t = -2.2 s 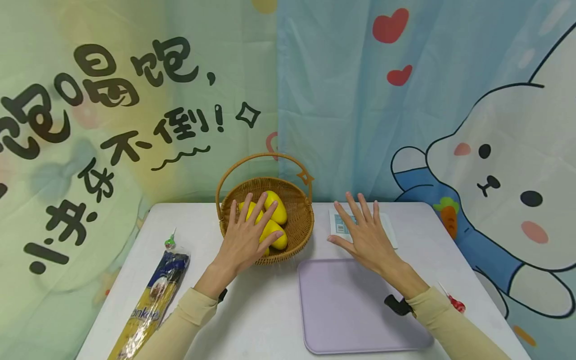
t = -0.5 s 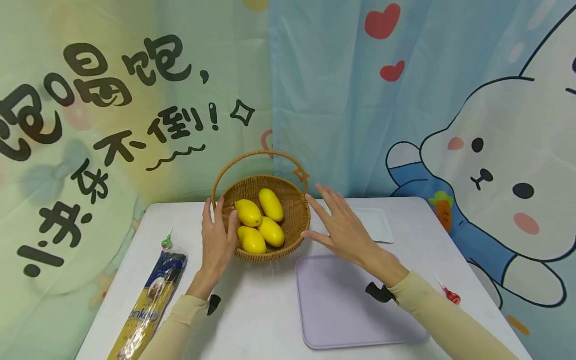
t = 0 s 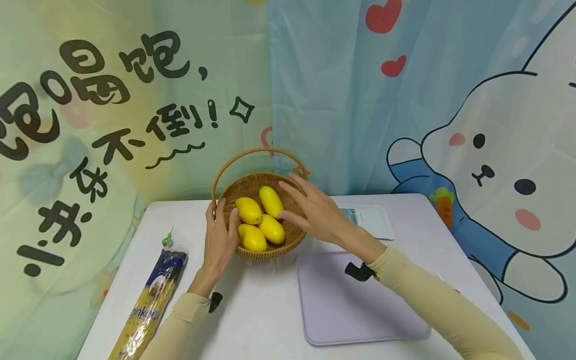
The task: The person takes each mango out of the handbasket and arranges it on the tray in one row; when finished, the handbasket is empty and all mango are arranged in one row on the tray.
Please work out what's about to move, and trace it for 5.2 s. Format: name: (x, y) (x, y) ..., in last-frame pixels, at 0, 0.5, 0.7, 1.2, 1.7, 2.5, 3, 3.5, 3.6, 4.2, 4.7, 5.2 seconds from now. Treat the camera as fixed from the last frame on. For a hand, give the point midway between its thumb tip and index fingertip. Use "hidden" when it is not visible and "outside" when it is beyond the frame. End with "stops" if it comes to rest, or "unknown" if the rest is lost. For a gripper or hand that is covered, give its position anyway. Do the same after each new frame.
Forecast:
yellow mango: (248, 211) (248, 211) (248, 211) (248, 211) (248, 211) (248, 212) (250, 207) (258, 197) (260, 194) (283, 190) (315, 213) (327, 258)
right hand: (288, 197) (264, 186) (257, 186) (252, 191) (249, 200) (247, 208) (250, 204) (259, 194) (261, 191) (284, 189) (315, 215) (327, 258)

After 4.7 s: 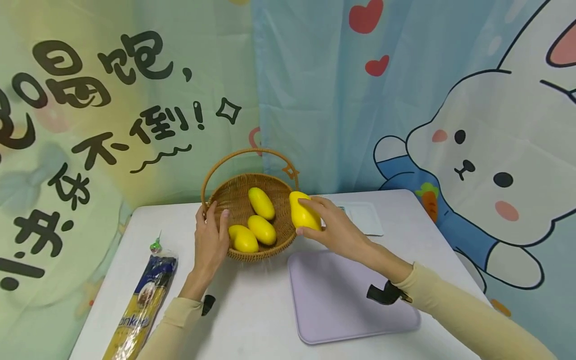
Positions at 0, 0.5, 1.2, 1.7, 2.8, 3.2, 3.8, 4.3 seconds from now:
yellow mango: (304, 212) (318, 257) (314, 282) stops
right hand: (305, 214) (317, 256) (312, 281) (309, 286) (296, 199) (270, 181) (255, 180) (258, 189)

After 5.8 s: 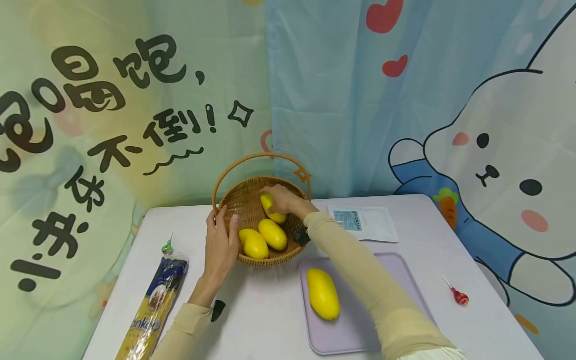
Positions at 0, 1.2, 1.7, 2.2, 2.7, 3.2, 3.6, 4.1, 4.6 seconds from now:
yellow mango: (274, 208) (277, 205) (317, 222) (342, 255) (347, 280) (346, 287) (348, 285) (349, 285) (353, 285)
right hand: (271, 201) (276, 196) (319, 211) (345, 241) (350, 264) (348, 270) (351, 268) (352, 268) (353, 262)

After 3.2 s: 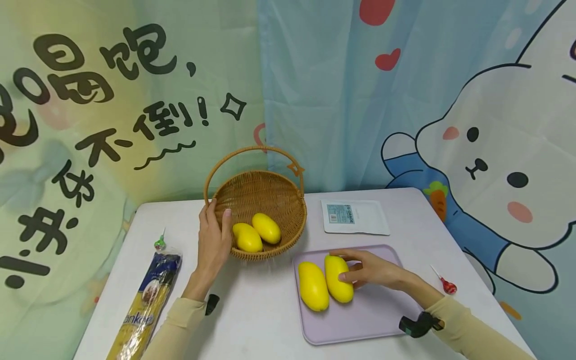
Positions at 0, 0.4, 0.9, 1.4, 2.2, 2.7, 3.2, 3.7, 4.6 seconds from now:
right hand: (340, 262) (344, 260) (345, 260) (345, 254) (301, 196) (269, 187) (261, 205) (263, 219) (264, 220)

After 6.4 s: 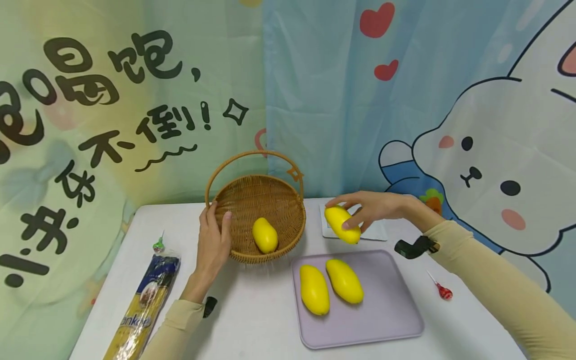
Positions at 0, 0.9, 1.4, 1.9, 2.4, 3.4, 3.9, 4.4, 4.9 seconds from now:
yellow mango: (342, 224) (369, 270) (367, 271) stops
right hand: (340, 216) (366, 257) (365, 257) (364, 256) (360, 218) (274, 190) (263, 214) (266, 225) (266, 228)

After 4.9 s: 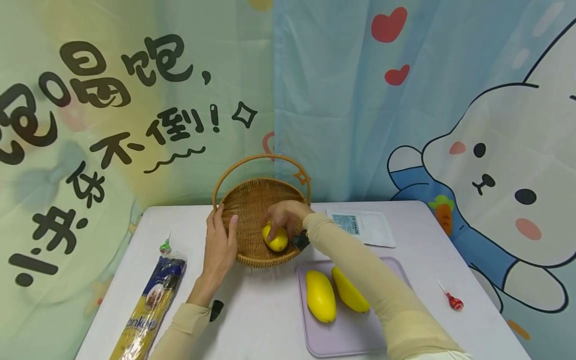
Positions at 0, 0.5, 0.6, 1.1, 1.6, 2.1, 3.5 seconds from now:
yellow mango: (275, 236) (276, 226) (276, 224) (281, 218) (313, 216) (357, 227) (398, 276)
right hand: (273, 231) (273, 222) (273, 220) (279, 213) (310, 211) (354, 222) (395, 266)

